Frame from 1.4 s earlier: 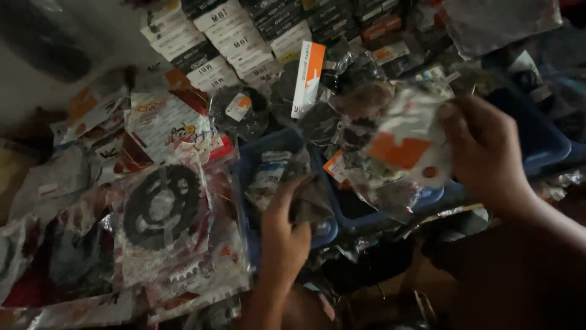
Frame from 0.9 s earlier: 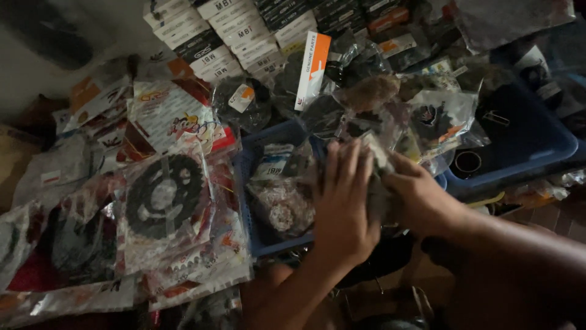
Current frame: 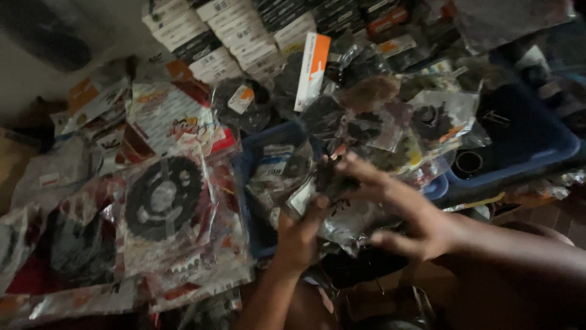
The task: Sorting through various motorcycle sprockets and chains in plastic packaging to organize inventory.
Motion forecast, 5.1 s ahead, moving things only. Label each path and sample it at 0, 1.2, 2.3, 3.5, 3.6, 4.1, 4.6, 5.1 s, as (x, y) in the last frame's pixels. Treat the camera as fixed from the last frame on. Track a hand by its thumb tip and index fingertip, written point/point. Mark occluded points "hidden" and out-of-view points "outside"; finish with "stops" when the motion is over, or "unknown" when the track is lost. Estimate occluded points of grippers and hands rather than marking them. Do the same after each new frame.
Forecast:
grey-green wiping cloth: (322, 182) (287, 187) (298, 195) (327, 173) (316, 175) (299, 163) (293, 168) (358, 169)
small sprocket packet with orange and white label: (316, 194) (354, 174) (294, 163) (277, 162) stops
small sprocket in clear red-printed packet: (374, 126) (374, 126) (374, 126) (376, 146) (373, 152) (410, 219) (400, 188) (390, 155)
left hand: (325, 199)/(330, 181) (306, 179)/(305, 168) (288, 190)/(270, 161) (308, 172)/(315, 156) (298, 170)/(310, 154) (299, 171)/(305, 163) (255, 167)/(270, 159) (351, 190)/(340, 160)
right hand: (371, 234)/(350, 193) (377, 162)/(356, 164) (419, 146)/(405, 131) (402, 131)/(389, 113) (407, 135)/(394, 119) (385, 168)/(367, 157) (373, 192)/(357, 181) (379, 169)/(362, 136)

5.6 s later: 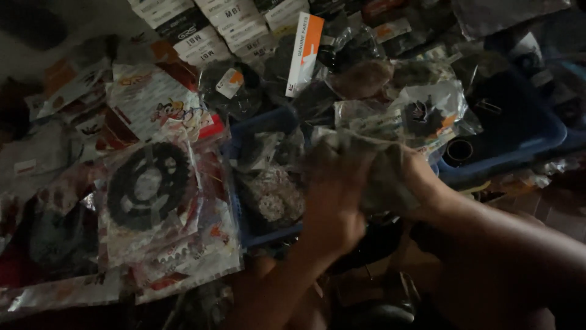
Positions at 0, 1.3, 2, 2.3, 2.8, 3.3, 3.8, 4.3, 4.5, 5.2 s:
grey-green wiping cloth: (377, 174) (359, 178) (344, 164) (267, 154) (286, 157) (307, 174) (316, 169) (256, 163) (344, 186) (368, 176)
small sprocket in clear red-printed packet: hidden hidden (332, 142) (287, 153) (271, 144) stops
small black sprocket in white and orange packet: (428, 110) (428, 110) (428, 110) (427, 108) (430, 118) (421, 111) (367, 148) (373, 173) (373, 176) hidden
left hand: (364, 204)/(366, 157) (332, 177)/(342, 158) (324, 181)/(324, 157) (275, 169)/(276, 140) (278, 173)/(276, 140) (276, 165)/(290, 153) (289, 167)/(294, 182) (281, 172)/(268, 154) (349, 199)/(335, 170) (367, 198)/(362, 147)
right hand: (380, 166)/(360, 148) (367, 155)/(357, 163) (382, 135)/(358, 132) (437, 96)/(436, 74) (435, 113)/(453, 106) (450, 104)/(441, 94) (395, 162)/(385, 143) (389, 140)/(381, 138) (381, 142)/(372, 142) (378, 153)/(350, 151)

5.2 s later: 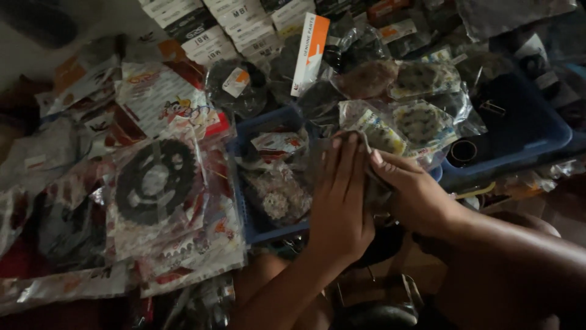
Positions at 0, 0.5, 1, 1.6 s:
grey-green wiping cloth: (368, 174) (364, 179) (363, 184) (290, 158)
left hand: (367, 197)/(361, 146) (365, 204)/(363, 160) (359, 225)/(373, 200) (339, 176)/(318, 155)
right hand: (377, 152)/(350, 151) (379, 153)/(361, 153) (409, 151)/(386, 166) (365, 181)/(359, 158)

